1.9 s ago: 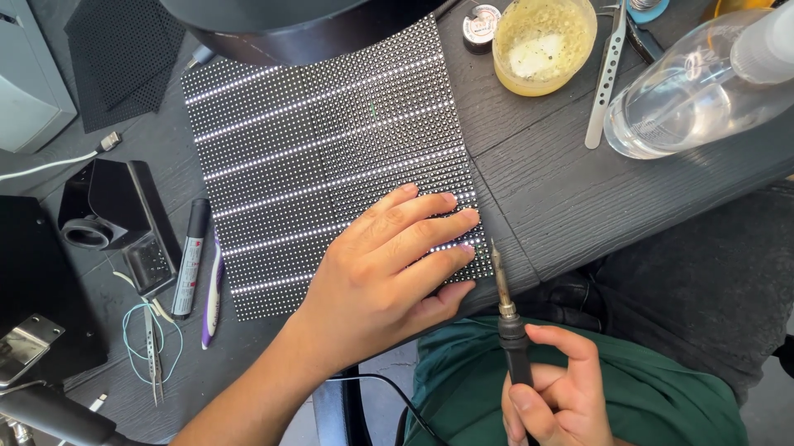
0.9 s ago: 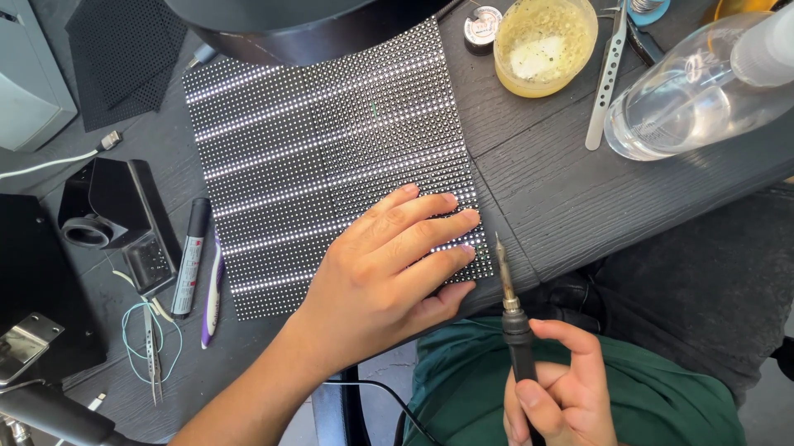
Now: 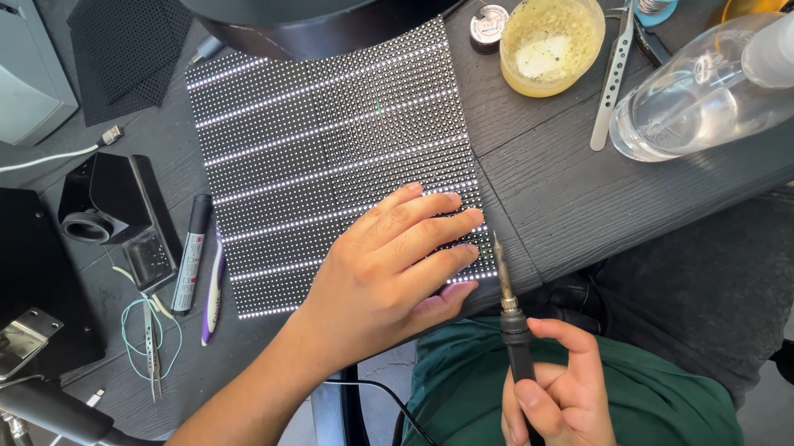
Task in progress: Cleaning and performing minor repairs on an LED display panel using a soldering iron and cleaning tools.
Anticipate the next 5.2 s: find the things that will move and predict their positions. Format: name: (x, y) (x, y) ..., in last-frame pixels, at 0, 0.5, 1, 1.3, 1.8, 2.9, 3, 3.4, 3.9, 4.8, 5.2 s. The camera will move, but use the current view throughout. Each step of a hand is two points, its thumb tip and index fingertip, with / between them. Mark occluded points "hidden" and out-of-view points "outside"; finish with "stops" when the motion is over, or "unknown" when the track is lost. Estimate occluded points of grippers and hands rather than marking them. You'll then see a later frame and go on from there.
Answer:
black-handled soldering iron: (515, 333) (528, 328) (520, 337) (518, 338) (516, 335) (530, 346) (527, 347) (521, 342) stops
right hand: (521, 383)/(527, 323) (532, 374)/(538, 318) (527, 386)/(532, 327) (525, 388)/(531, 328) (523, 384)/(528, 325) (535, 383)/(540, 334) (533, 384)/(536, 334) (528, 382)/(527, 332) (524, 384)/(524, 333) (519, 389)/(526, 335) (518, 389)/(532, 337)

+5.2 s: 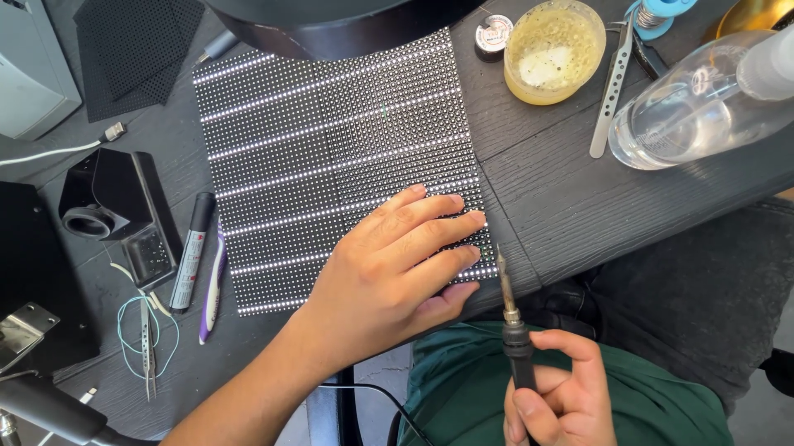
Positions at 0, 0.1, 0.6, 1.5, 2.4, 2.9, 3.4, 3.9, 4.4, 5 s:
black-handled soldering iron: (517, 347) (528, 345) (525, 346) (531, 337) (524, 353) (520, 353) (518, 351) (565, 338) (568, 304) (570, 310)
right hand: (517, 389)/(531, 338) (525, 388)/(541, 337) (531, 390)/(537, 336) (538, 377)/(539, 328) (528, 392)/(533, 339) (522, 396)/(531, 342) (515, 392)/(527, 340) (550, 386)/(568, 322) (557, 349)/(560, 299) (556, 349)/(563, 308)

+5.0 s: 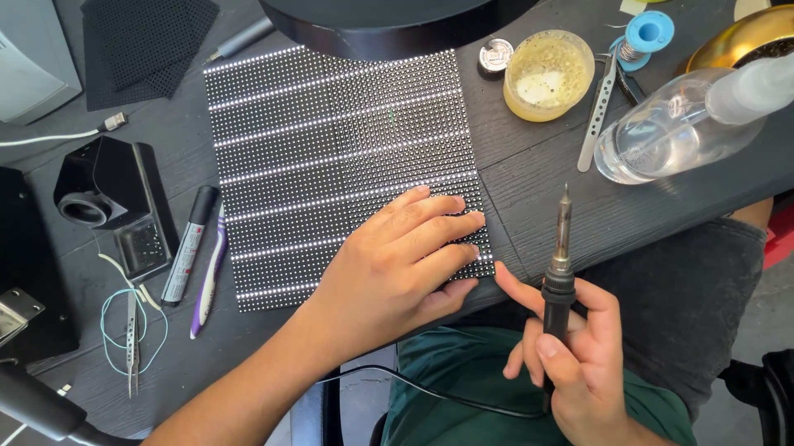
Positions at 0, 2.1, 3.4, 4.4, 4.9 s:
black-handled soldering iron: (558, 300) (757, 416) (565, 285) (557, 327) (605, 311)
left hand: (474, 277)/(466, 256) (501, 301)/(508, 245) (431, 247)/(436, 227) (427, 249)/(432, 229) (425, 257)/(433, 231)
right hand: (546, 335)/(552, 299) outside/(696, 389) (632, 285)/(577, 279) (587, 347)/(567, 348) (631, 342)/(638, 318)

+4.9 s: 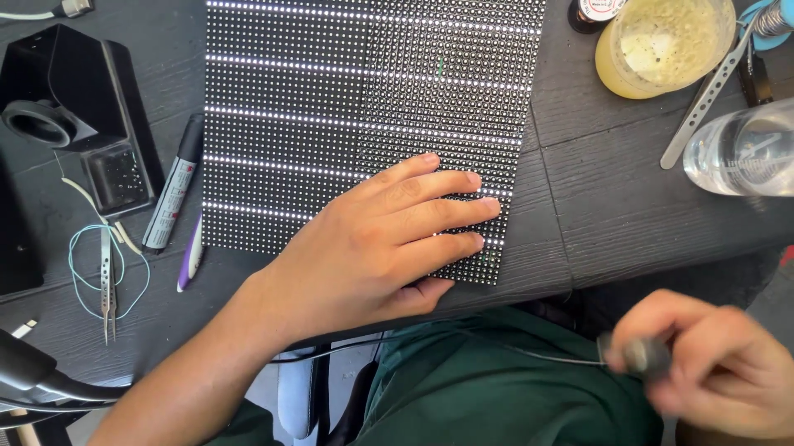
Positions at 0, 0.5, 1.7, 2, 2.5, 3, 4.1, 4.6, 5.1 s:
black-handled soldering iron: (645, 359) (592, 320) (588, 304) (589, 304) (588, 304) (588, 304) (614, 334) (659, 338) (643, 343)
left hand: (454, 273)/(472, 247) (454, 273)/(472, 249) (452, 278)/(468, 253) (455, 277)/(468, 253) (455, 273)/(470, 253) (455, 281)/(472, 252) (458, 294)/(472, 255) (508, 291)/(473, 274) (510, 302)/(480, 279)
right hand: (668, 400)/(685, 379) (605, 346)/(589, 305) (603, 325)/(583, 284) (600, 326)/(586, 284) (601, 325)/(584, 282) (602, 326)/(586, 282) (620, 356)/(610, 308) (653, 358)/(675, 314) (646, 357)/(661, 323)

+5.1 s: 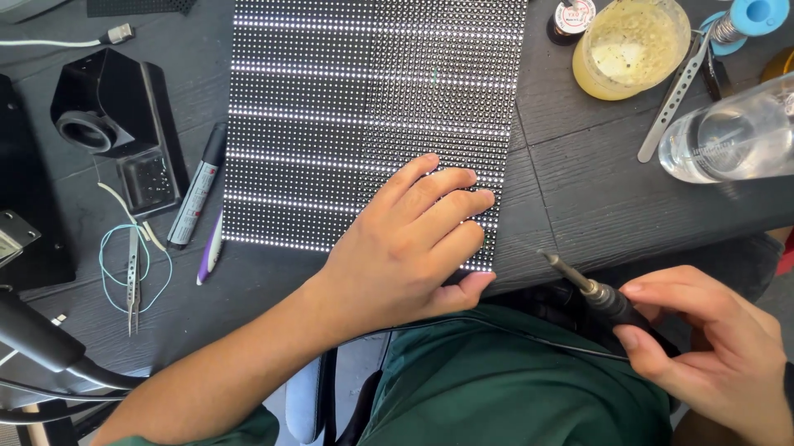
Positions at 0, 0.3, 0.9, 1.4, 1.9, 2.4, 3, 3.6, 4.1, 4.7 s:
black-handled soldering iron: (618, 311) (617, 310) (606, 311) (589, 316) (633, 342) (619, 392) (572, 365) (558, 303) (557, 301) (551, 304)
left hand: (489, 268)/(461, 246) (470, 264)/(458, 247) (475, 265)/(461, 243) (449, 259)/(460, 243) (430, 232)/(459, 218) (404, 242)/(436, 228) (407, 252)/(425, 234) (425, 235)/(434, 212) stops
right hand: (621, 324)/(632, 291) (620, 329)/(633, 292) (612, 327)/(620, 293) (595, 342)/(587, 298) (645, 374)/(620, 327) (628, 427)/(616, 368) (652, 442)/(613, 365) (635, 338)/(591, 300) (630, 338)/(589, 296) (624, 351)/(581, 301)

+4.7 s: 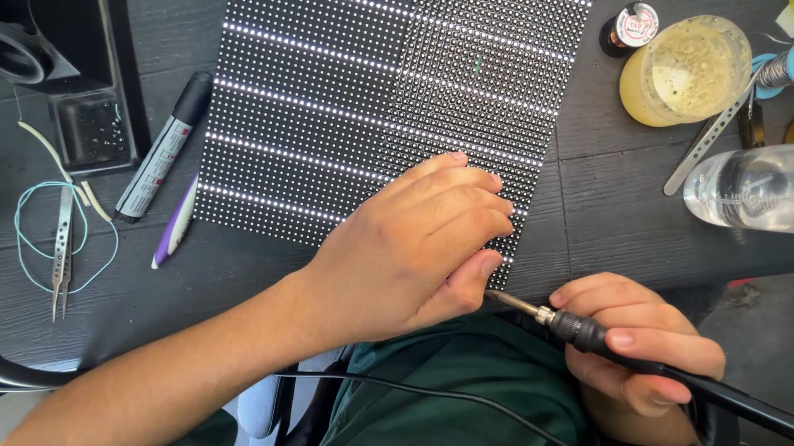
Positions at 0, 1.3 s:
black-handled soldering iron: (598, 339) (744, 369)
left hand: (492, 253)/(504, 231) (539, 279)/(543, 294)
right hand: (684, 403)/(631, 341) outside/(773, 381)

